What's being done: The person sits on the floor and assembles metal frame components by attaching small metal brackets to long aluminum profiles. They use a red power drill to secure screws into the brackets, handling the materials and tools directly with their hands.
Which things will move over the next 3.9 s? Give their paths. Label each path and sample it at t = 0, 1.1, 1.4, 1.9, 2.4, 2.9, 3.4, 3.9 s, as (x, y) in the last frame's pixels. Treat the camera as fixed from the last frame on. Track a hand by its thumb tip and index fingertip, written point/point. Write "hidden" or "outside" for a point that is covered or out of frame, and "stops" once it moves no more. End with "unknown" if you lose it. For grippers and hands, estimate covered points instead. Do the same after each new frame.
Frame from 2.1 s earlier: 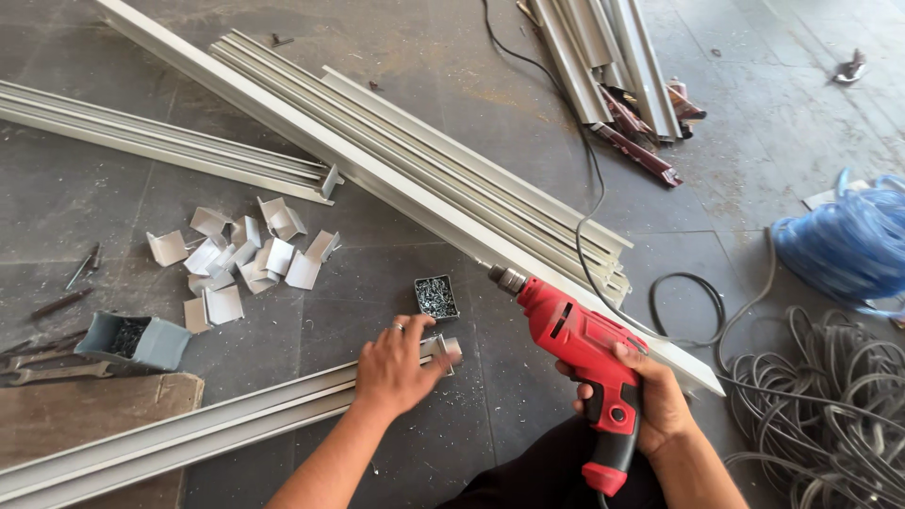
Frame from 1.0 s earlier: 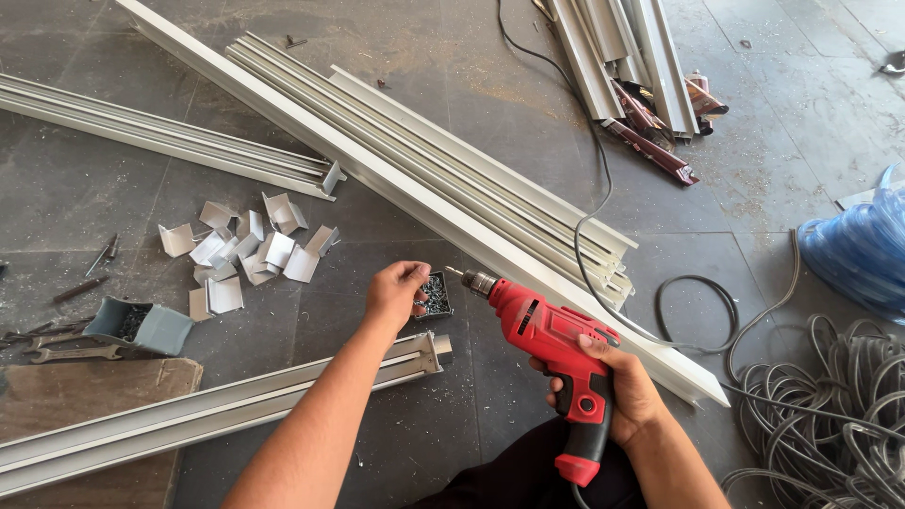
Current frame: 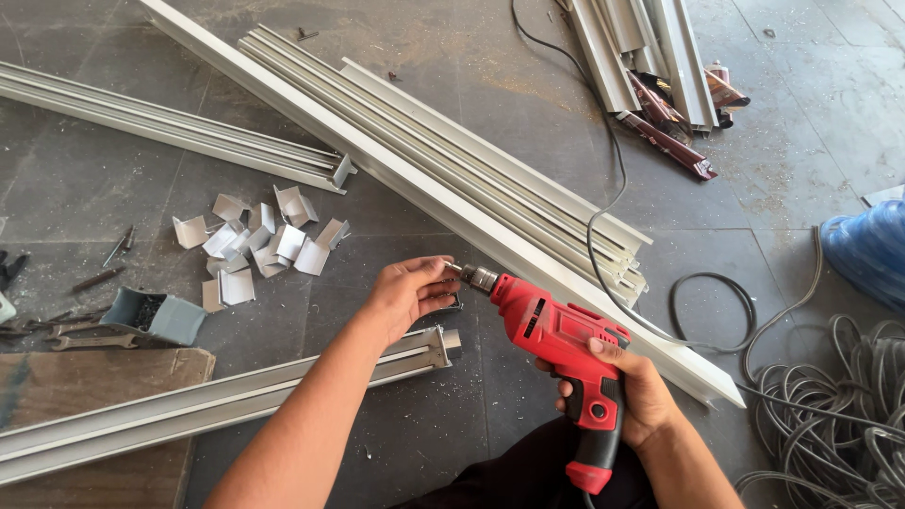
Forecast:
red power drill: (563, 339) (452, 323) (447, 319) (421, 331) (409, 328) (426, 325) (562, 451) outside
grooved aluminum profile with end brackets: (219, 406) (181, 424) (184, 430) (188, 424) (187, 420) (190, 420) (174, 402) (145, 424)
left hand: (437, 261)/(448, 261) (406, 390)/(432, 321) (406, 392)/(433, 322) (410, 388)/(435, 321) (413, 388)/(434, 317) (412, 388)/(434, 319) (390, 383)/(400, 305) (262, 424)/(259, 356)
right hand: (593, 338)/(557, 334) (442, 360)/(445, 307) (435, 350)/(441, 308) (449, 359)/(411, 314) (437, 342)/(392, 319) (459, 331)/(404, 311) (610, 508)/(575, 447) outside/(630, 465)

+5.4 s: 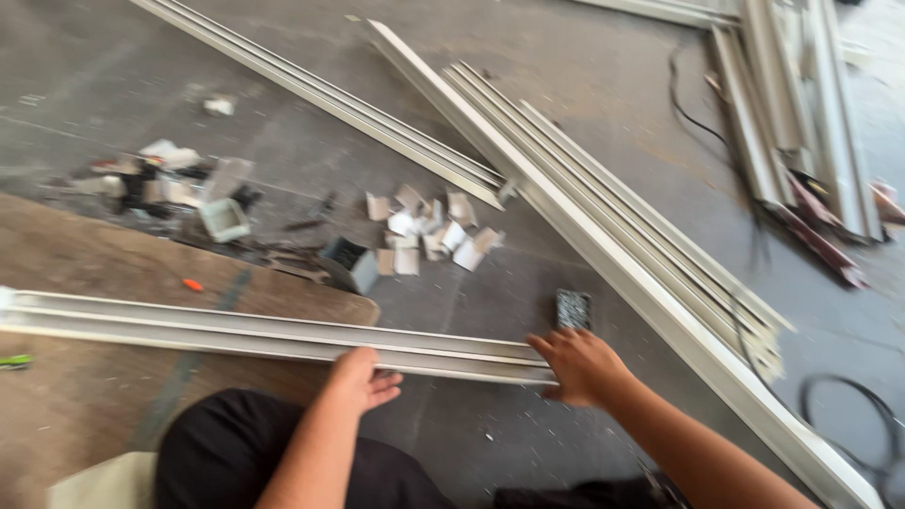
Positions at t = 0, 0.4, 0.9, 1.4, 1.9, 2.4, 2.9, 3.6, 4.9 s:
grooved aluminum profile with end brackets: (276, 336) (312, 295) (428, 117) (417, 101) (356, 52) (355, 60) stops
grooved aluminum profile: (608, 209) (608, 209) (608, 209) (608, 209) (608, 209) (608, 209) (617, 176) (617, 175) (274, 333)
left hand: (379, 353)/(385, 351) (375, 310)/(383, 321) (388, 261)/(375, 243) (410, 266)/(394, 247) (423, 272)/(408, 257) (415, 289)/(405, 269) (401, 302)/(393, 284) (400, 296)/(394, 276) (311, 286)/(244, 294)
right hand: (541, 399)/(531, 332) (549, 366)/(557, 302) (569, 250)/(600, 210) (514, 200)/(543, 172) (502, 154)/(512, 121) (686, 289)/(718, 264) (743, 341)/(775, 322) (694, 297)/(729, 267) (501, 402)/(487, 340)

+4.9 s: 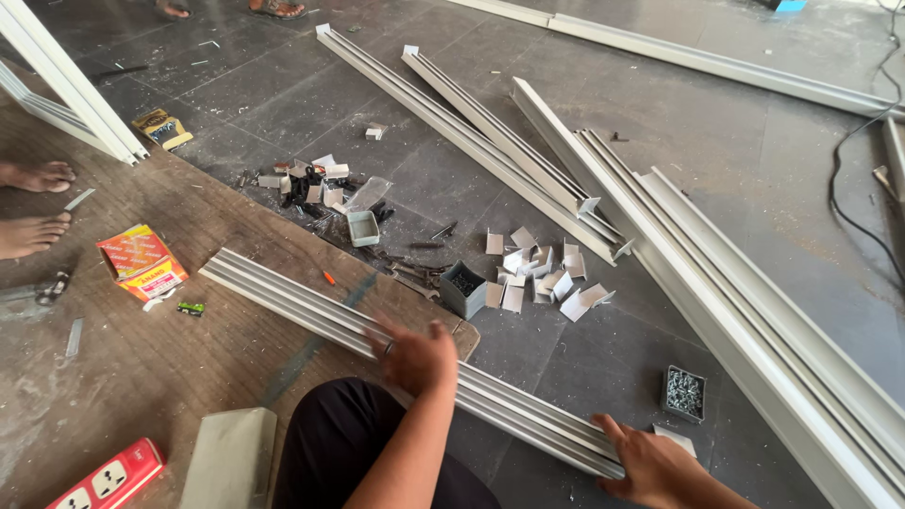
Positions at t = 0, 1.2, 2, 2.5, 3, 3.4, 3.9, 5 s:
grooved aluminum profile: (403, 361) (458, 364) (460, 355) (462, 354) (457, 353) (447, 351) (436, 354) (466, 361)
small metal angle bracket: (595, 296) (595, 296) (595, 296) (595, 296) (595, 296) (595, 296) (612, 309) (678, 444)
left hand: (439, 327)/(386, 322) (554, 435)/(559, 385) (546, 410)/(548, 362) (545, 407)/(546, 360) (544, 412)/(546, 366) (542, 413)/(542, 369) (540, 347)/(530, 350) (556, 424)/(567, 379)
right hand: (602, 488)/(595, 418) (708, 414)/(707, 407) (691, 399)/(694, 389) (690, 419)/(695, 413) (682, 445)/(679, 429) (656, 374)/(655, 366) (627, 318)/(617, 314) (687, 448)/(698, 432)

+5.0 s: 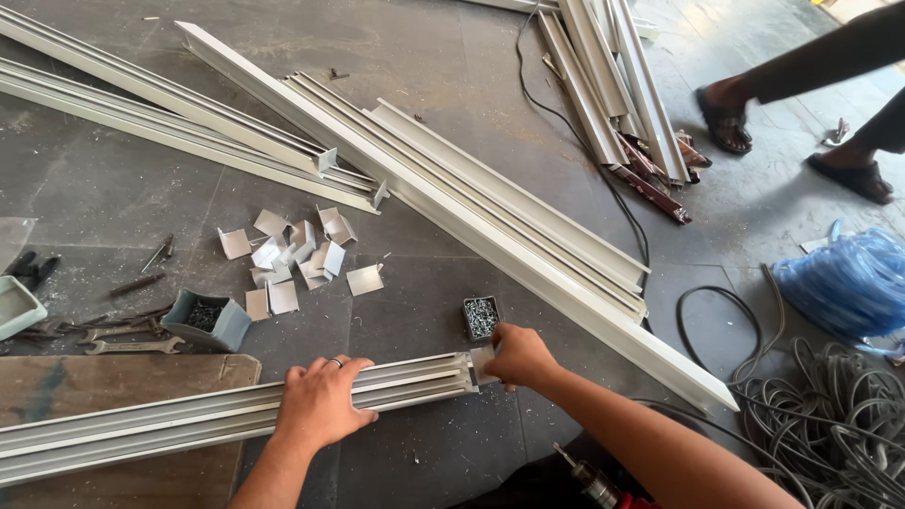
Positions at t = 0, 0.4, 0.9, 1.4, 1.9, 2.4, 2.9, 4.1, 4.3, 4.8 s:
grooved aluminum profile: (233, 416) (231, 412) (235, 411) (234, 413) (241, 417) (244, 418) (254, 420) (268, 408) (271, 409) (309, 409)
small metal angle bracket: (484, 363) (479, 362) (480, 339) (489, 351) (482, 356) (474, 358) (469, 366) (469, 368) (469, 370) (464, 374)
left hand: (373, 419)/(367, 364) (374, 415)/(369, 356) (376, 408)/(366, 346) (376, 411)/(367, 350) (379, 414)/(369, 352) (384, 415)/(374, 355) (473, 400)/(446, 337) (487, 399)/(453, 335) (488, 397)/(457, 338) (483, 391)/(457, 346)
right hand: (491, 367)/(494, 347) (486, 366)/(491, 349) (487, 348)/(498, 339) (493, 356)/(503, 344) (484, 358)/(492, 346) (478, 356)/(479, 349) (492, 369)/(488, 353) (491, 323)/(487, 314) (481, 323)/(482, 322) (491, 313)/(491, 309)

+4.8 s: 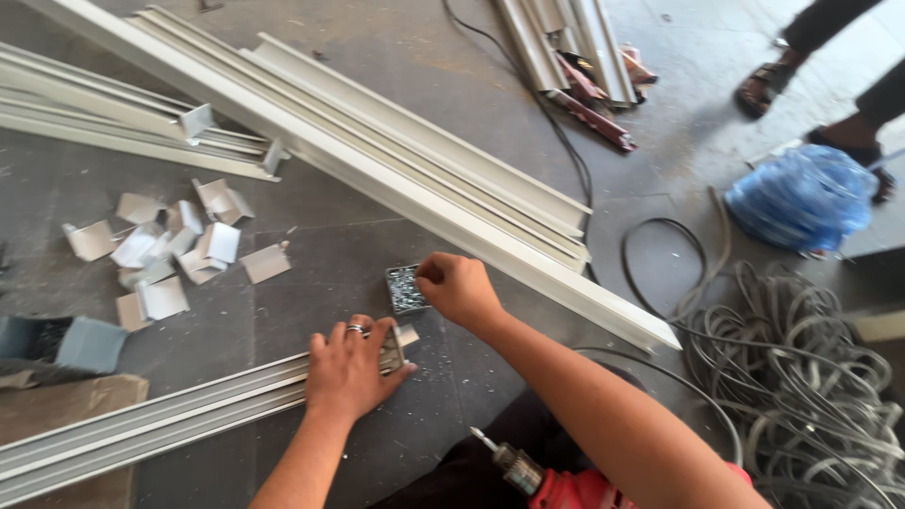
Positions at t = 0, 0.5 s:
grooved aluminum profile: (191, 413) (245, 396)
small screw: (417, 274) (474, 423)
right hand: (419, 281)/(420, 276) (467, 395)/(444, 389)

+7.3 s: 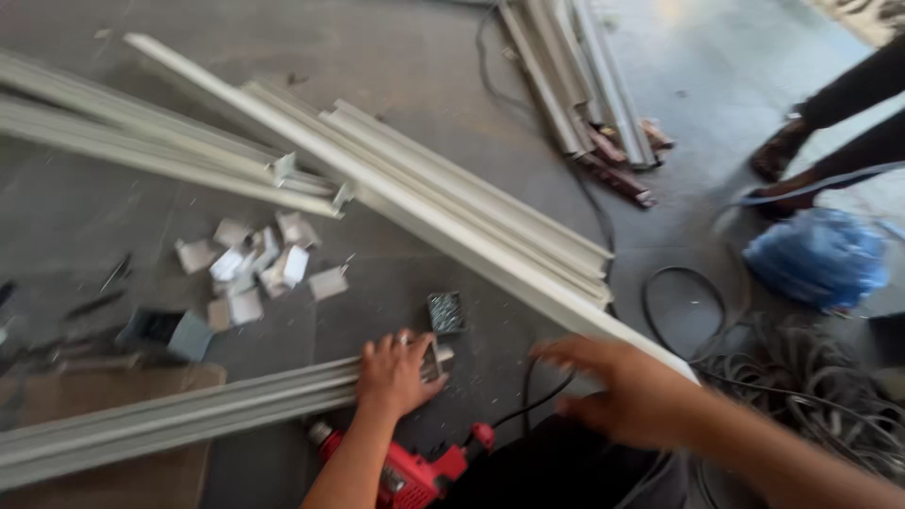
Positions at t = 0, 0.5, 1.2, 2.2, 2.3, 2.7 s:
red power drill: (407, 474) (389, 481) (396, 490) outside outside (612, 440)
grooved aluminum profile: (212, 413) (122, 434) (74, 441) (213, 434) (213, 433) (206, 437)
small metal angle bracket: (430, 362) (434, 372) (434, 376) (427, 379) stops
small screw: hidden hidden (257, 456) (563, 397) (565, 393) (466, 384)
left hand: (444, 380)/(428, 336) (442, 393)/(425, 347) (443, 400)/(428, 351) (449, 407)/(423, 353) stops
right hand: (606, 385)/(568, 343) outside/(390, 455) outside/(382, 468) outside/(602, 479) outside/(616, 486) (648, 477)/(629, 412)

